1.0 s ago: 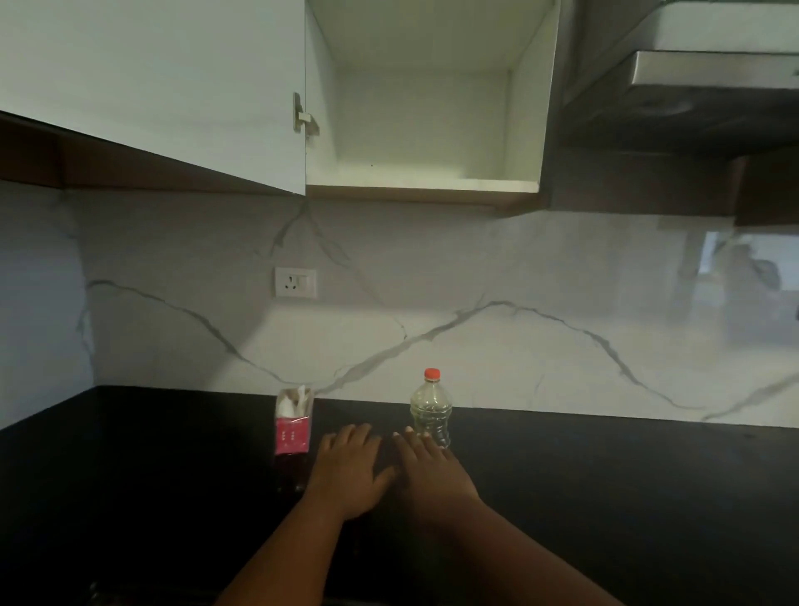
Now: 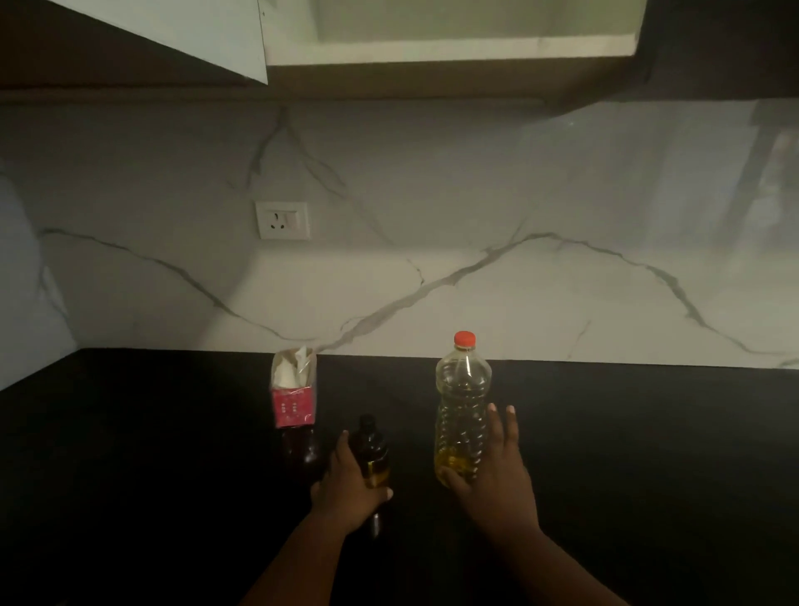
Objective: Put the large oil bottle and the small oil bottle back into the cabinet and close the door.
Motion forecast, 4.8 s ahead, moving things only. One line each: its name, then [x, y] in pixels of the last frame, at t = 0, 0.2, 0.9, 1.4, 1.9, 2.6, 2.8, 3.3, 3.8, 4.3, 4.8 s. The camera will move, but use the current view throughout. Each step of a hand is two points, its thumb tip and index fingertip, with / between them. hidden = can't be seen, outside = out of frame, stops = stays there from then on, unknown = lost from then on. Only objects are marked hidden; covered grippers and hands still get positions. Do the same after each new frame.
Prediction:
large clear oil bottle with red cap: [462, 410] [463, 405] [457, 401] [461, 289] outside outside outside outside outside outside outside
small oil bottle with black cap: [371, 457] [370, 452] [380, 450] [371, 322] outside outside outside outside [444, 9] stops
left hand: [392, 487]/[344, 425] [393, 474]/[351, 433] [401, 473]/[376, 436] [393, 334]/[368, 294] outside outside outside outside [463, 13]/[453, 16] [478, 21]/outside outside
right hand: [437, 469]/[492, 402] [441, 467]/[494, 406] [428, 451]/[462, 408] [422, 350]/[471, 286] outside outside outside outside [493, 29]/[532, 24] [496, 3]/outside outside

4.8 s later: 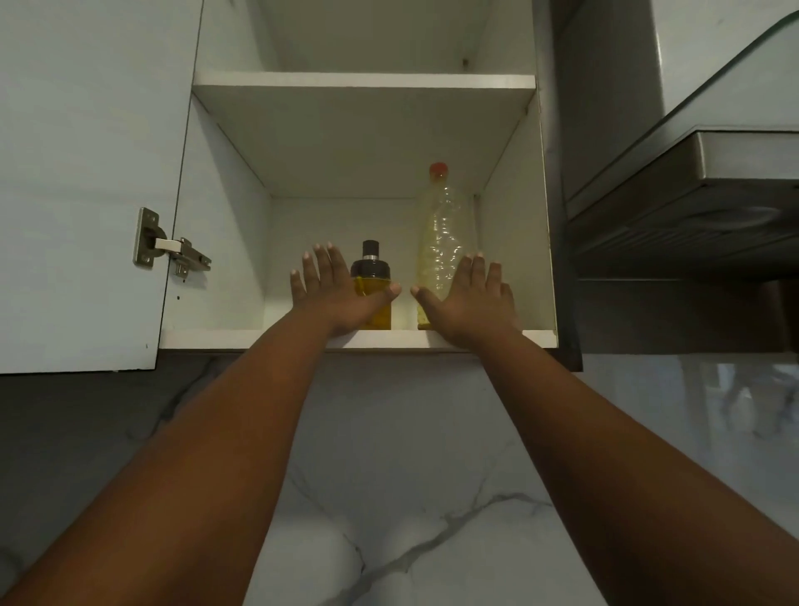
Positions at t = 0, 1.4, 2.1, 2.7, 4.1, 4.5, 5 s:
brown cabinet door with white inner side: [90, 181] [90, 181] [90, 181] outside [343, 48] [359, 98] [365, 121]
right hand: [418, 285]/[469, 252] outside unknown

